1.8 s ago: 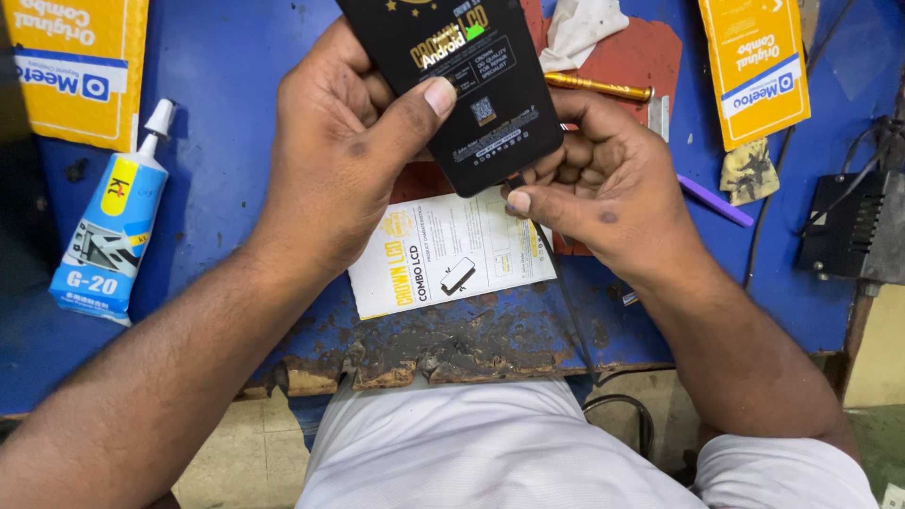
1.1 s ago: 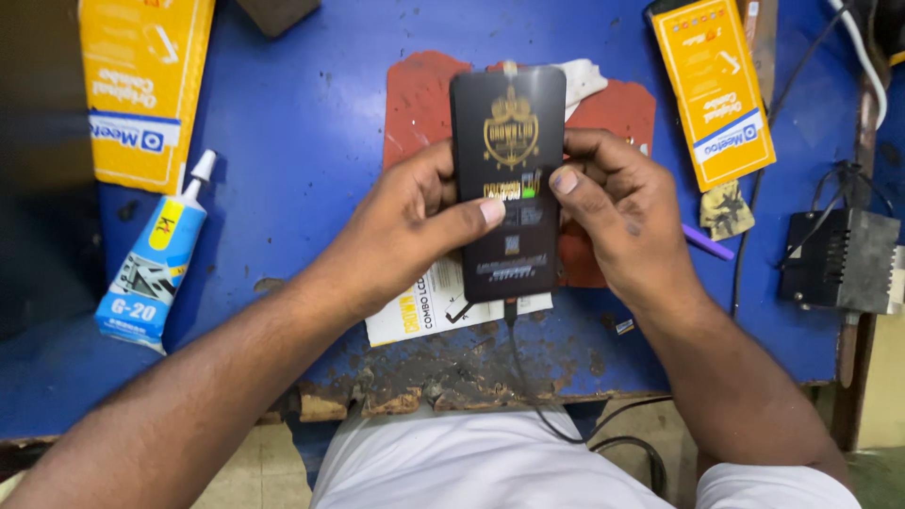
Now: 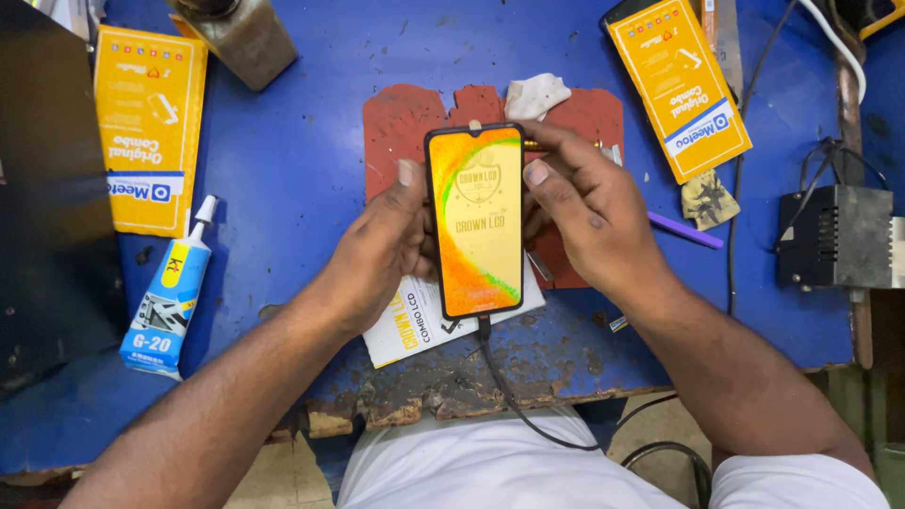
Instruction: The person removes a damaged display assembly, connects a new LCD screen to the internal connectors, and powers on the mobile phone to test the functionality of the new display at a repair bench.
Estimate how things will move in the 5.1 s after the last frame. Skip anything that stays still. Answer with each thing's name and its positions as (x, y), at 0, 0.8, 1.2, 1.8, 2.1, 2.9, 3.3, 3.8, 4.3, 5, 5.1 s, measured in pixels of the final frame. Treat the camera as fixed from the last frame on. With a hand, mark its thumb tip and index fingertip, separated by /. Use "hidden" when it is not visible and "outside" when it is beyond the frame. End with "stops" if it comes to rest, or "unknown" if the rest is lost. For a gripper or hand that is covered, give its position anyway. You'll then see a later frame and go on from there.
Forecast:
right hand: (535, 167)/(513, 130) (558, 160)/(550, 120) (497, 229)/(529, 120) (480, 263)/(519, 118) (466, 274)/(493, 136) (535, 179)/(568, 100) (529, 179)/(560, 106) (530, 181)/(560, 110) (526, 184)/(552, 113) (519, 188)/(539, 118) (519, 188)/(540, 124)

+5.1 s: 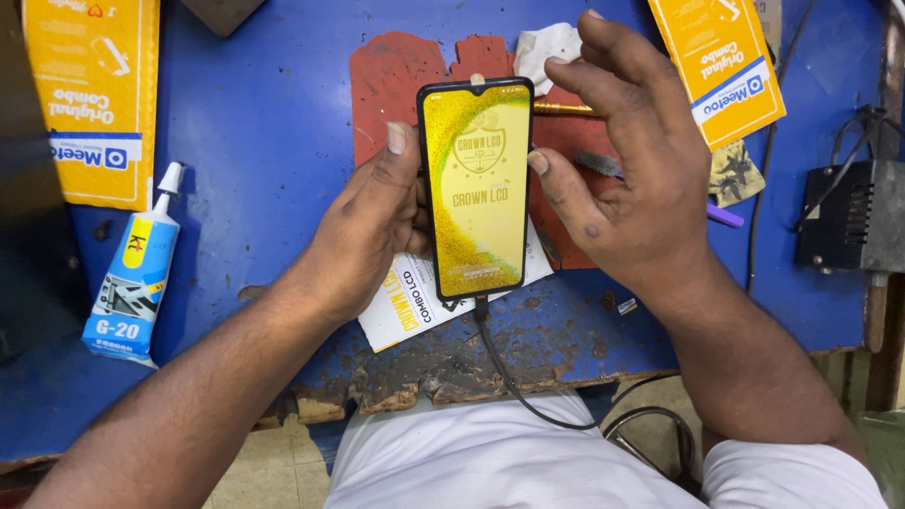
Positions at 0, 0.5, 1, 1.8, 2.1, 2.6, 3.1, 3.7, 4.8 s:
black smartphone with Crown LCD screen: (478, 191) (477, 192) (476, 191) (456, 189) (455, 198) (460, 231) (456, 230) (455, 226) (440, 215)
black charging cable: (519, 396) (519, 396) (519, 396) (519, 396) (519, 396) (519, 396) (519, 396) (519, 396) (579, 341)
left hand: (395, 124)/(483, 158) (393, 126)/(483, 154) (393, 125)/(484, 158) (383, 109)/(421, 86) (381, 105)/(412, 94) (414, 124)/(413, 163) (366, 106)/(371, 94) (411, 293)/(514, 234) (434, 285)/(469, 179)
right hand: (532, 151)/(562, 73) (532, 155)/(551, 82) (530, 155)/(550, 81) (541, 146)/(557, 83) (542, 148)/(554, 85) (542, 146)/(554, 95) (549, 142)/(542, 111) (562, 135)/(545, 114) (552, 294)/(566, 264)

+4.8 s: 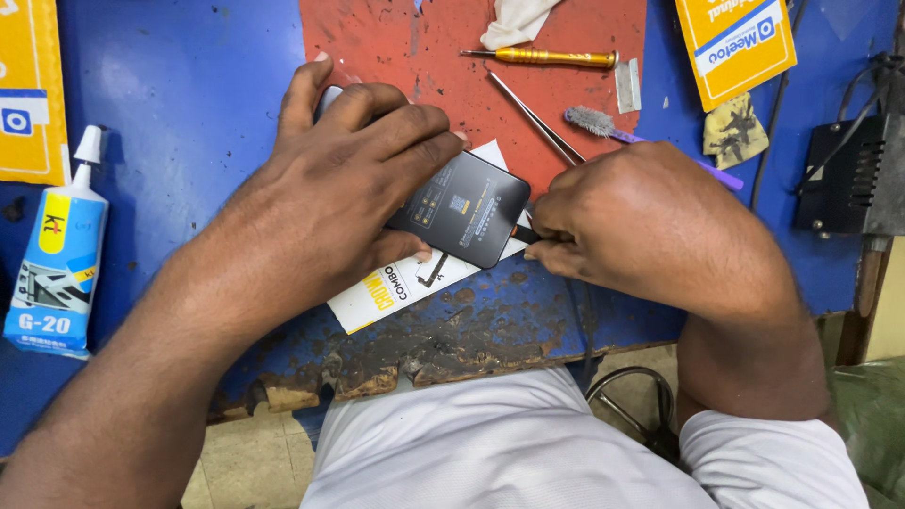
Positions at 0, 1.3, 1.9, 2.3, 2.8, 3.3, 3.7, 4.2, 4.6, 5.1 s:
black smartphone with Crown LCD screen: (421, 178) (410, 181) (413, 214) (419, 238) (439, 188) (445, 173) stops
black charging cable: (580, 322) (635, 266) stops
white Crown LCD card: (421, 257) (421, 257) (421, 257) (390, 278) (419, 217) (433, 198) stops
yellow Meetoo combo box: (733, 21) (733, 21) (733, 21) (733, 21) (733, 21) (733, 21) (733, 21) (733, 21) outside outside
gold precision screwdriver: (543, 57) (543, 57) (543, 57) (543, 57) (543, 57) (543, 57) (543, 57) (543, 57) (543, 57) (598, 5)
left hand: (417, 257)/(455, 136) (244, 49)/(283, 43) (240, 37)/(273, 48) (245, 38)/(281, 54) (244, 30)/(269, 16) (218, 0)/outside outside (359, 54)/(367, 32) (363, 63)/(371, 42) (307, 10)/outside
right hand: (545, 265)/(561, 231) (531, 160)/(578, 151) (488, 272)/(428, 162) (477, 283)/(418, 169) (483, 256)/(457, 107) (560, 122)/(582, 41) outside outside outside (599, 20)/outside

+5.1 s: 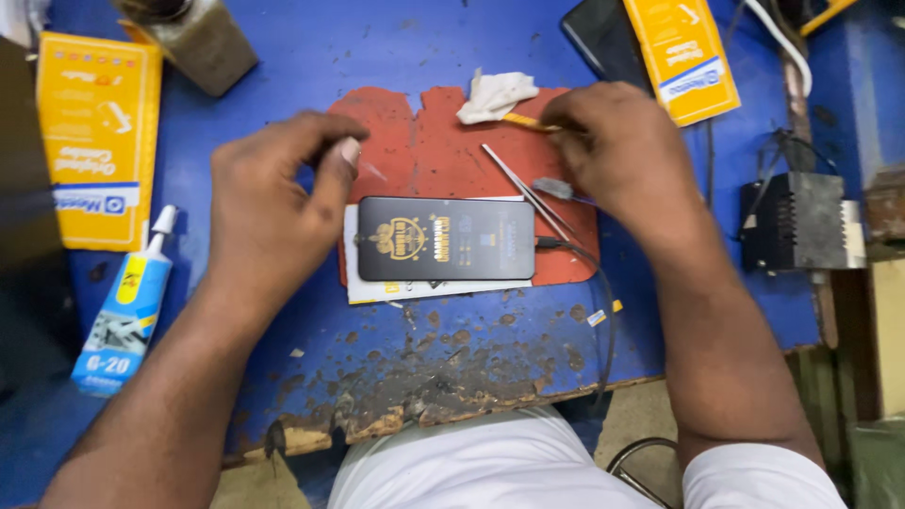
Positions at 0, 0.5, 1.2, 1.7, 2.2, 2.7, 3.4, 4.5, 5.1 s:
metal tweezers: (534, 202) (534, 202) (512, 165) (534, 130) stops
left hand: (348, 143)/(354, 130) (241, 122)/(253, 22) (350, 123)/(375, 104) (365, 171)/(363, 156) (346, 177)/(349, 173) (344, 174)/(341, 173) (352, 178)/(352, 154) (354, 127)/(354, 77) (382, 183)/(384, 158)
right hand: (557, 133)/(553, 114) (535, 144)/(540, 139) (523, 179)/(499, 140) (538, 155)/(536, 144) (531, 159)/(531, 151) (536, 153)/(534, 148) (531, 163)/(528, 143) (583, 113)/(566, 68) (520, 167)/(510, 150)

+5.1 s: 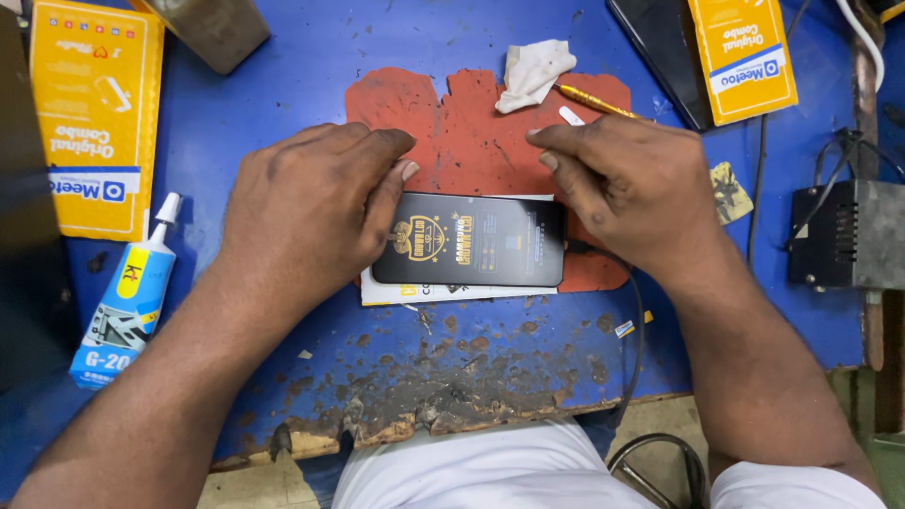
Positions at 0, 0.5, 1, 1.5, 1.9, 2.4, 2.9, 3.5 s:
left hand: (399, 170)/(403, 143) (402, 176)/(400, 149) (401, 176)/(399, 150) (395, 175)/(396, 150) (391, 182)/(398, 152) (402, 184)/(396, 161) (401, 194)/(400, 161) (363, 175)/(367, 163)
right hand: (549, 158)/(540, 139) (545, 161)/(539, 141) (544, 160)/(539, 146) (537, 164)/(534, 146) (552, 157)/(538, 139) (566, 167)/(538, 154) (546, 186)/(521, 171) (551, 168)/(534, 153)

